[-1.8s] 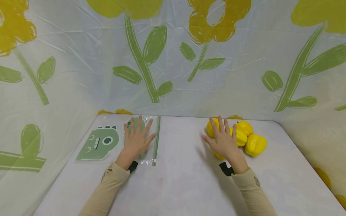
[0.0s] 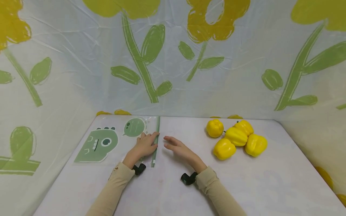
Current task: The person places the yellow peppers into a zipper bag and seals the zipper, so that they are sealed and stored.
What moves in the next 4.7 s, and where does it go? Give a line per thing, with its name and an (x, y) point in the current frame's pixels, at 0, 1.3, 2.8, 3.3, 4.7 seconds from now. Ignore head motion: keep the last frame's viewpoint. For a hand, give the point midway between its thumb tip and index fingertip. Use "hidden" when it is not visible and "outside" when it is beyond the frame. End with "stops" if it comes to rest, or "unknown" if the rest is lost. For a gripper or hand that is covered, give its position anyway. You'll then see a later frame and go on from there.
clear zipper bag with green dinosaur print: (120, 140) (134, 143) (141, 136) stops
yellow bell pepper: (215, 128) (215, 128) (215, 128) (215, 128) (206, 125)
left hand: (158, 140) (170, 140) stops
right hand: (165, 142) (169, 144) (175, 138) (177, 138) (206, 123)

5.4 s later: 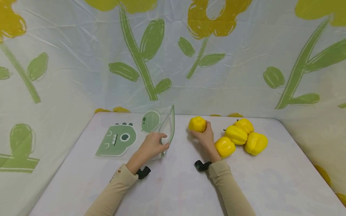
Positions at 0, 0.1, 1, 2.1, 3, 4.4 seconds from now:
clear zipper bag with green dinosaur print: (138, 134) (138, 134) (137, 134) (132, 138) (132, 136) (133, 136)
yellow bell pepper: (197, 125) (196, 124) (168, 127) (158, 126) (155, 125) (156, 125)
left hand: (169, 141) (168, 141) (169, 142) (167, 150) (165, 147) (168, 145)
right hand: (198, 127) (197, 125) (169, 128) (167, 129) (165, 131) (227, 147)

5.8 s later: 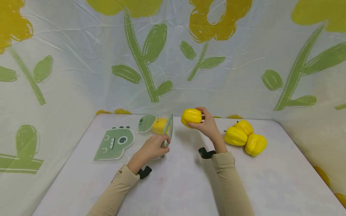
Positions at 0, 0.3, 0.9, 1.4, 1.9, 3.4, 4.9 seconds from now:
yellow bell pepper: (191, 118) (182, 121) (171, 130) (163, 132) (160, 133) (164, 131) (164, 131)
right hand: (192, 117) (182, 121) (172, 131) (168, 136) (169, 137) (172, 133) (229, 132)

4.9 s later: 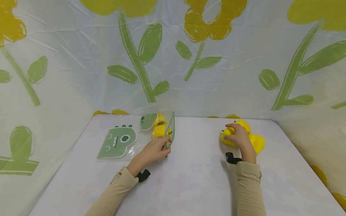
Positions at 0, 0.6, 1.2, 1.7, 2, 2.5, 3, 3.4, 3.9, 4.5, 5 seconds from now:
yellow bell pepper: (230, 137) (224, 141) (216, 133) (211, 113) (194, 112) (179, 124) (177, 125) (176, 125) (173, 124) (175, 129) (173, 132)
right hand: (226, 132) (219, 136) (218, 128) (215, 112) (199, 112) (183, 124) (181, 125) (179, 127) (177, 127) (181, 130) (179, 134)

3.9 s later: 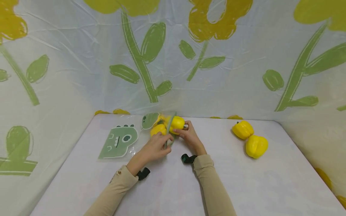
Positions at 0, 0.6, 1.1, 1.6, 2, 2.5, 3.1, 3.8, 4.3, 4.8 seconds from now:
yellow bell pepper: (175, 125) (178, 129) (176, 132) (170, 131) (166, 129) (163, 129) (156, 131) (153, 133) stops
right hand: (179, 127) (183, 131) (181, 134) (176, 133) (172, 132) (170, 132) (167, 135) (190, 123) unknown

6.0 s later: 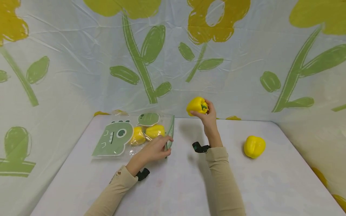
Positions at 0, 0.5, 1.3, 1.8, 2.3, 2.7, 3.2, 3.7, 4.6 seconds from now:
yellow bell pepper: (197, 107) (180, 128) (169, 125) (166, 125) (162, 124) stops
right hand: (198, 106) (181, 128) (171, 126) (171, 126) (168, 129) (170, 127) (204, 116) (257, 125) (256, 136)

